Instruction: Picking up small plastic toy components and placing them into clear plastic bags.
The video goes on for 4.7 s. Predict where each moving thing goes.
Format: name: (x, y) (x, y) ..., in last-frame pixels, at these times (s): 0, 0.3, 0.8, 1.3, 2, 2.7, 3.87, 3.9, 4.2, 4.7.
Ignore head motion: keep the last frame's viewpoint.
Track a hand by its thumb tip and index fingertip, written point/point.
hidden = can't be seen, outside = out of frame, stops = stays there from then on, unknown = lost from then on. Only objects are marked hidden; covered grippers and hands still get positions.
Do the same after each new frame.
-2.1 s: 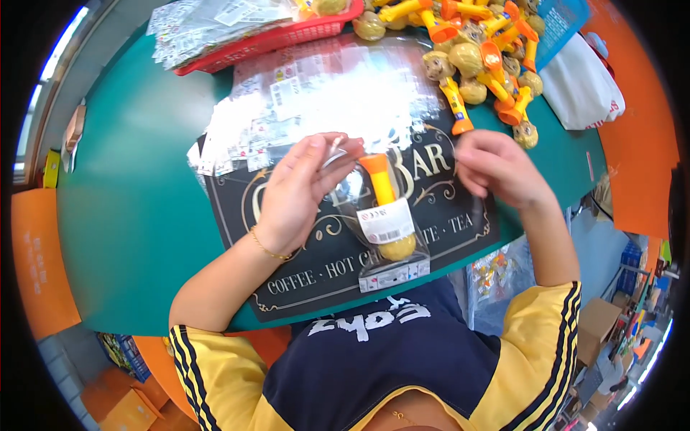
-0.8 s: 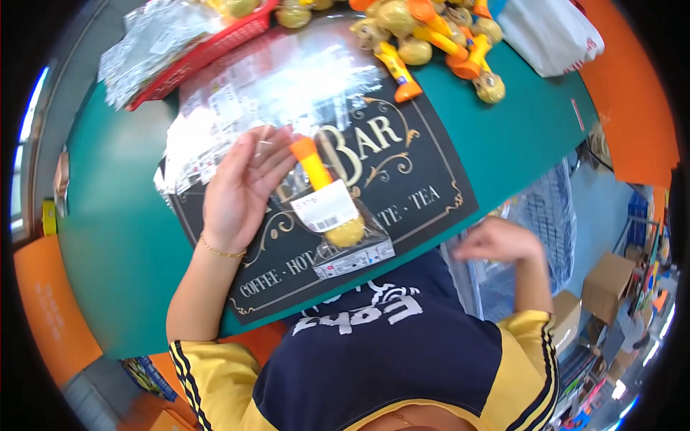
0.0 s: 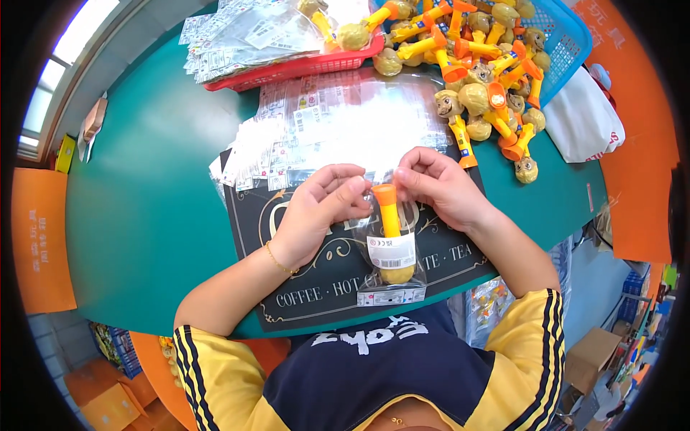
clear plastic bag with barcode label: (391, 246) (393, 242) (390, 246) (391, 238) (392, 234) (387, 232) (480, 294) (481, 297) hidden hidden
clear plastic bag without barcode label: hidden hidden hidden hidden hidden hidden (348, 202) (363, 200) (328, 274) (325, 271)
yellow toy figure with orange base: (458, 128) (458, 128) (458, 128) (458, 128) (458, 128) (458, 128) (458, 128) (458, 128) (458, 128) (458, 145)
left hand: (348, 175)/(361, 174) (354, 186)/(353, 185) (352, 190)/(359, 178) (345, 193)/(345, 198) (342, 192)/(353, 197) (355, 201)/(354, 183) (355, 244)/(380, 227) (350, 242)/(376, 224) (360, 248)/(377, 224) (359, 228)/(367, 207)
right hand: (401, 172)/(400, 176) (404, 172)/(406, 175) (406, 183)/(394, 176) (415, 189)/(403, 187) (421, 185)/(418, 200) (418, 193)/(427, 180) (486, 288)/(487, 283) (482, 295)/(484, 290) (503, 267)/(497, 261) (469, 172)/(478, 164)

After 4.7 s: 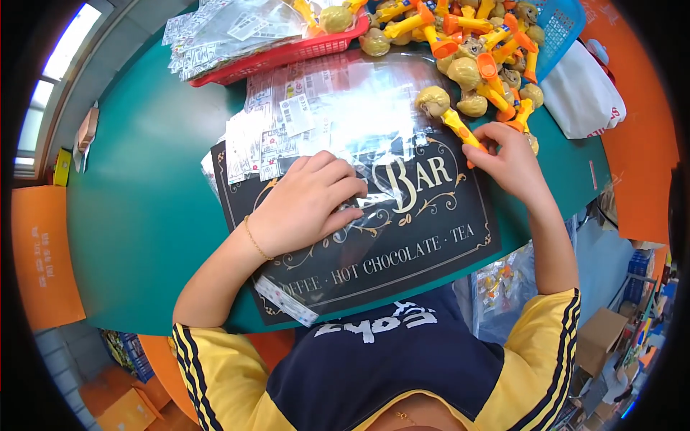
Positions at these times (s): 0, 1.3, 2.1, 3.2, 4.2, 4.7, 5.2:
clear plastic bag without barcode label: (321, 259) (327, 255) (202, 245) (196, 274) (262, 229) (206, 199) (206, 199)
yellow toy figure with orange base: (454, 122) (407, 176) (410, 135) (410, 135) (410, 135) (410, 135) (419, 118)
black Coffee Bar mat: (354, 220) (354, 220) (354, 220) (345, 201) (342, 218) (343, 208) (343, 208)
clear plastic bag with barcode label: hidden hidden hidden hidden hidden (298, 111) (306, 211)
left hand: (354, 212)/(362, 190) (354, 211)/(352, 200) (172, 200)/(153, 174) (149, 237)/(138, 215) (219, 179)/(209, 171) (266, 136)/(265, 114) (338, 180)/(325, 174)
right hand: (467, 149)/(476, 142) (430, 184)/(419, 157) (360, 288)/(345, 270) (310, 306)/(302, 296) (352, 261)/(348, 249) (358, 234)/(349, 212) (439, 139)/(436, 118)

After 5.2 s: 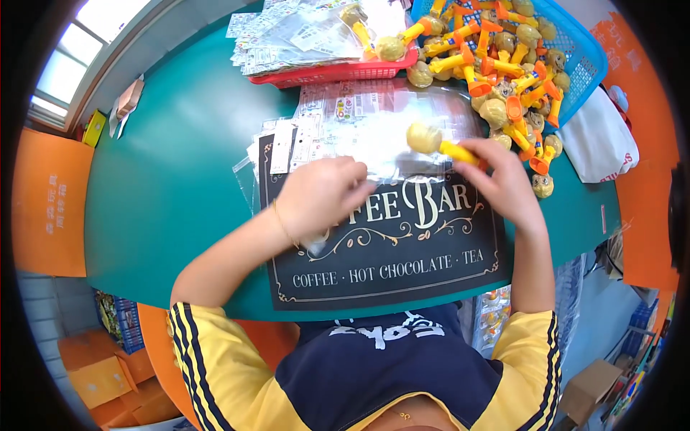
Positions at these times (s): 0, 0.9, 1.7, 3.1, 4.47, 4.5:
yellow toy figure with orange base: (447, 148) (407, 151) (431, 181) (405, 203) (344, 243) (343, 244)
clear plastic bag with barcode label: (336, 215) (369, 253) (363, 255) (362, 257) (332, 256) (331, 256)
left hand: (369, 193)/(358, 186) (385, 211)/(384, 199) (379, 221)/(372, 210) (379, 212)/(385, 200) (371, 175)/(372, 180) (372, 176)/(373, 180)
right hand: (463, 168)/(463, 149) (416, 166)/(404, 171) (443, 180)/(443, 174) (416, 199)/(412, 192) (392, 222)/(382, 210) (389, 226)/(379, 215)

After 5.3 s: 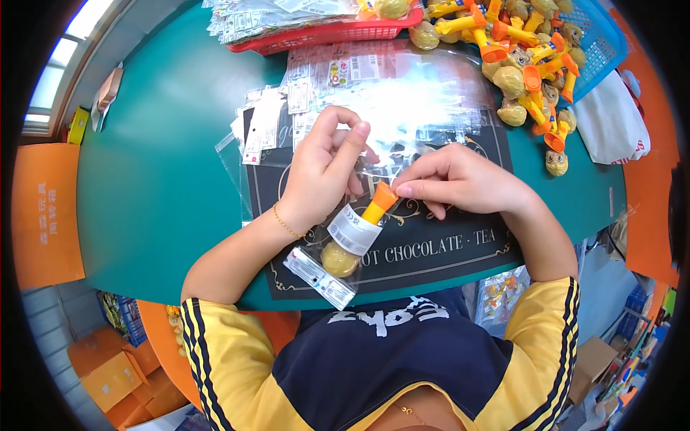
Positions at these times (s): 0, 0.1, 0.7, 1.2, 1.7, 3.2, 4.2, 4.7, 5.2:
yellow toy figure with orange base: (360, 228) (361, 229) (382, 225) (394, 234) (403, 220) (404, 207) (404, 199) (407, 198) (403, 210)
clear plastic bag with barcode label: (354, 232) (353, 232) (374, 227) (386, 236) (392, 223) (397, 216) (403, 211) (405, 209) (400, 218)
left hand: (363, 130)/(360, 132) (359, 131)/(357, 133) (363, 134)/(373, 142) (376, 151)/(387, 148) (376, 148)/(387, 149) (349, 125)/(369, 131) (378, 148)/(378, 147) (365, 148)/(366, 150) (375, 159)/(376, 150)
right hand: (403, 191)/(398, 198) (407, 182)/(406, 190) (406, 163)/(413, 168) (397, 153)/(389, 137) (469, 95)/(471, 88) (420, 143)/(410, 148) (430, 146)/(428, 147) (435, 140)/(434, 140) (421, 161)/(415, 159)

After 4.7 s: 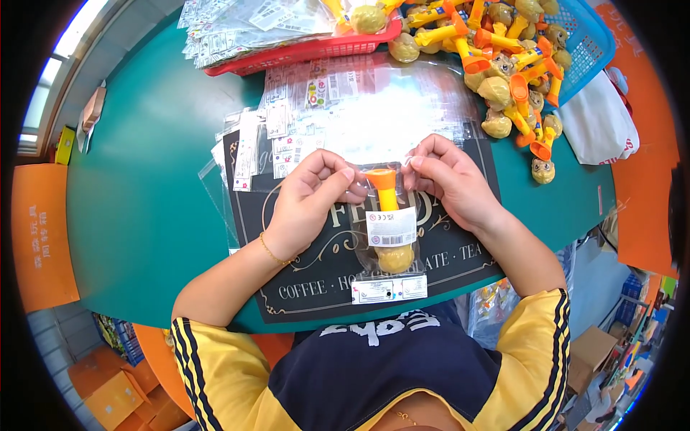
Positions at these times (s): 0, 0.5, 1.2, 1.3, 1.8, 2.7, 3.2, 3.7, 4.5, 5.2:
yellow toy figure with orange base: (390, 220) (387, 233) (388, 231) (388, 232) (390, 236) (388, 229) (396, 233) (395, 225) (398, 224) (404, 217)
clear plastic bag with barcode label: (389, 232) (384, 241) (383, 243) (383, 245) (385, 248) (388, 239) (396, 241) (396, 235) (397, 233) (401, 227)
left hand: (346, 171)/(347, 173) (357, 183)/(358, 173) (355, 181)/(354, 180) (356, 181)/(355, 181) (355, 187)/(348, 186) (355, 180)/(355, 182) (357, 182)/(366, 166) (348, 177)/(362, 167) (340, 186)/(342, 199) (361, 192)/(362, 190)
right hand: (417, 160)/(417, 159) (403, 183)/(398, 180) (405, 180)/(410, 180) (407, 183)/(410, 183) (410, 190)/(418, 188) (407, 172)/(413, 175) (408, 176)/(397, 166) (411, 168)/(399, 165) (430, 173)/(434, 181) (443, 165)/(452, 176)

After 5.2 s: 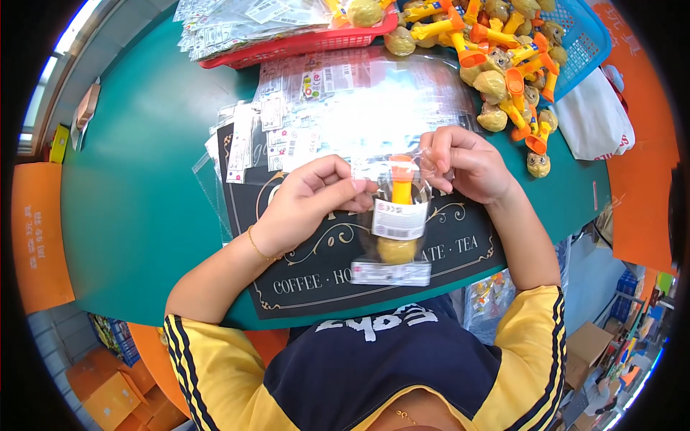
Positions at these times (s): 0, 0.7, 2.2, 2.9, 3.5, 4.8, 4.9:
yellow toy figure with orange base: (400, 209) (378, 215) (373, 213) (372, 208) (519, 281) hidden hidden
clear plastic bag with barcode label: (397, 220) (374, 224) (370, 225) (369, 220) (525, 292) hidden hidden
clear plastic bag with barcode label: hidden hidden hidden hidden (348, 173) (339, 234) (331, 239)
left hand: (356, 184)/(358, 183) (346, 189)/(377, 165) (344, 159)/(353, 169) (340, 158)/(349, 167) (337, 187)/(336, 172) (371, 208)/(390, 180) (369, 209)/(383, 182)
right hand: (439, 157)/(448, 168) (431, 171)/(438, 187) (431, 175)/(419, 184) (407, 172)/(403, 183) (523, 282)/(526, 279) (507, 128)/(514, 114) (506, 131)/(508, 121)

